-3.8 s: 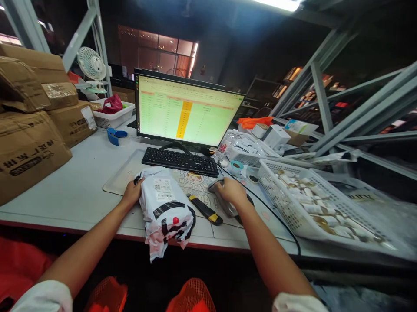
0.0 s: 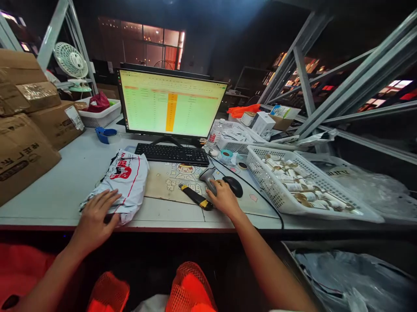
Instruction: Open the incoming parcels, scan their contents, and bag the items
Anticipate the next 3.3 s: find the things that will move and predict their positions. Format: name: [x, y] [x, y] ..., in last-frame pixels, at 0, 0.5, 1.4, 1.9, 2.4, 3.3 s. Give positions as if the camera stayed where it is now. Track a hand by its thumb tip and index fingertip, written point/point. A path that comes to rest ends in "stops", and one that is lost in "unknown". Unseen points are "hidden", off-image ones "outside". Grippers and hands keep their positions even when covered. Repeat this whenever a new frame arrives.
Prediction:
white plastic mailer with red and black print: [123, 185] [124, 187] [123, 186] [124, 193] [123, 196] [129, 222]
black and yellow utility knife: [195, 197] [186, 194] [137, 174] [182, 185] [190, 186] [190, 186]
left hand: [116, 212]/[120, 196] [130, 226]/[129, 206] [121, 217]/[119, 222] [121, 178]/[120, 174] [121, 163]/[121, 166] [128, 184]/[127, 179]
right hand: [209, 190]/[210, 181] [197, 192]/[199, 185] [151, 173]/[148, 174] [183, 187]/[183, 179] [126, 184]/[125, 183] [149, 188]/[150, 183]

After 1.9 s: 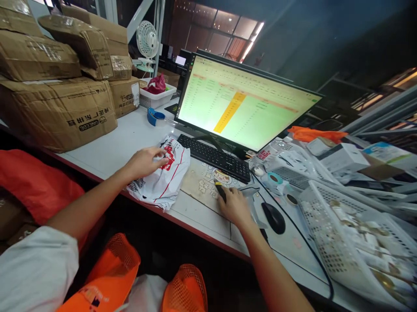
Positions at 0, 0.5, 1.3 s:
white plastic mailer with red and black print: [164, 176] [160, 177] [159, 203]
black and yellow utility knife: [221, 192] [229, 197] [229, 197]
left hand: [167, 162]/[165, 157] [167, 147]/[165, 149] [168, 169]/[166, 163]
right hand: [218, 193]/[220, 186] [167, 168]/[165, 167] [187, 181]/[188, 176]

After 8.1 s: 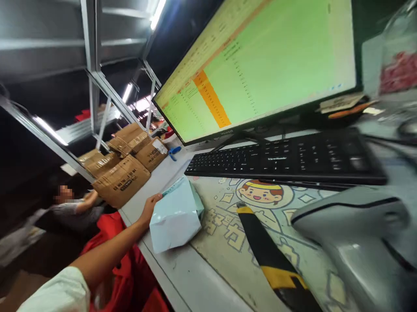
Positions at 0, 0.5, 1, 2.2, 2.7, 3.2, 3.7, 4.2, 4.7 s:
gray handheld barcode scanner: [358, 243] [358, 243] [358, 243] [358, 243] [367, 251] [182, 215] [165, 215] [363, 239] [368, 227]
pale blue plastic pouch: [176, 215] [179, 213] [153, 205] [146, 242] [145, 226] [138, 228] [138, 230] [153, 229] [152, 229]
left hand: [164, 191]/[163, 201] [162, 200]/[166, 199] [142, 189]/[147, 183] [140, 219]/[153, 191] [139, 212]/[148, 187] [136, 213]/[141, 185] [135, 212]/[140, 186] [142, 209]/[148, 196] [143, 208]/[148, 196]

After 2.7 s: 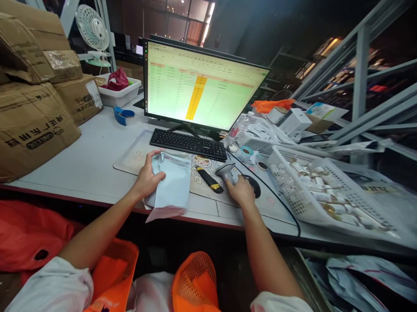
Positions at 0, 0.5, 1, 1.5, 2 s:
gray handheld barcode scanner: [230, 176] [230, 170] [221, 171] [233, 173] [235, 170]
pale blue plastic pouch: [171, 183] [176, 184] [173, 186] [150, 188] [149, 188]
left hand: [163, 174]/[160, 153] [168, 174]/[164, 151] [163, 174]/[158, 151] [137, 172]/[127, 160] [137, 172]/[127, 160]
right hand: [228, 180]/[238, 176] [225, 182]/[226, 186] [221, 182]/[220, 182] [233, 174]/[240, 171] [204, 155]/[206, 153]

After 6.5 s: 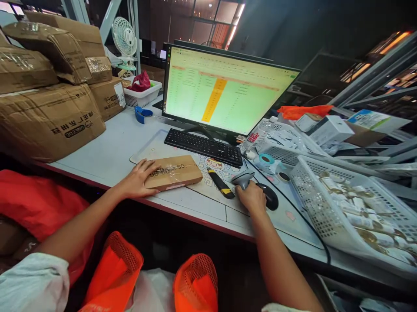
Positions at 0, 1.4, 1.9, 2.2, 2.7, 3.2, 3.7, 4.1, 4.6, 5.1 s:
gray handheld barcode scanner: [244, 182] [213, 176] [246, 177] [247, 181] [248, 186] stops
black and yellow utility knife: [220, 183] [220, 183] [220, 183] [220, 183] [220, 183] [218, 177] [218, 178] [215, 196] [212, 201] [205, 208]
small flat taped cardboard box: [172, 172] [164, 163] [158, 163] [156, 163] [157, 164] [162, 164] [164, 179] [163, 185] stops
left hand: [158, 191]/[159, 165] [148, 158]/[145, 153] [141, 154]/[139, 155] [141, 154]/[139, 155] [140, 154]/[139, 155] [145, 156]/[140, 145] [131, 181]/[139, 173] [143, 196]/[150, 165] [150, 197]/[159, 165] [150, 197]/[158, 165]
right hand: [238, 185]/[248, 185] [211, 186]/[214, 180] [244, 181]/[252, 179] [235, 162]/[235, 154] [215, 157]/[220, 154] [219, 179]/[219, 169] [208, 175]/[210, 167] [203, 190]/[202, 182] [201, 197]/[195, 186] [200, 215]/[193, 202]

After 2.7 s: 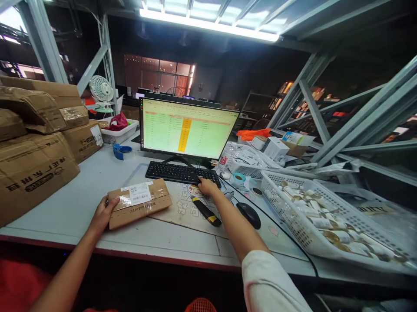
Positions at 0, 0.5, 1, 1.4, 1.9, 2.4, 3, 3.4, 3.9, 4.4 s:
black and yellow utility knife: [205, 211] [202, 205] [202, 207] [203, 228] [200, 235] [195, 245] [207, 230] [194, 236] [195, 242] [189, 260]
small flat taped cardboard box: [139, 203] [143, 203] [147, 220] [147, 228] [150, 228] [151, 227] [153, 226] [144, 228] [142, 220] [142, 220]
left hand: [119, 196]/[118, 196] [124, 199]/[118, 186] [108, 231]/[118, 219] [123, 248]/[130, 207] [132, 248]/[140, 205] [132, 247]/[139, 204] [138, 245]/[137, 206] [131, 211]/[129, 198] [138, 199]/[138, 194] [139, 199]/[138, 194]
right hand: [195, 184]/[199, 180] [203, 207]/[200, 196] [191, 206]/[192, 196] [189, 224]/[187, 215] [188, 234]/[181, 221] [190, 257]/[181, 242] [194, 224]/[196, 219] [180, 225]/[182, 217] [179, 234]/[178, 215] [173, 247]/[176, 222]

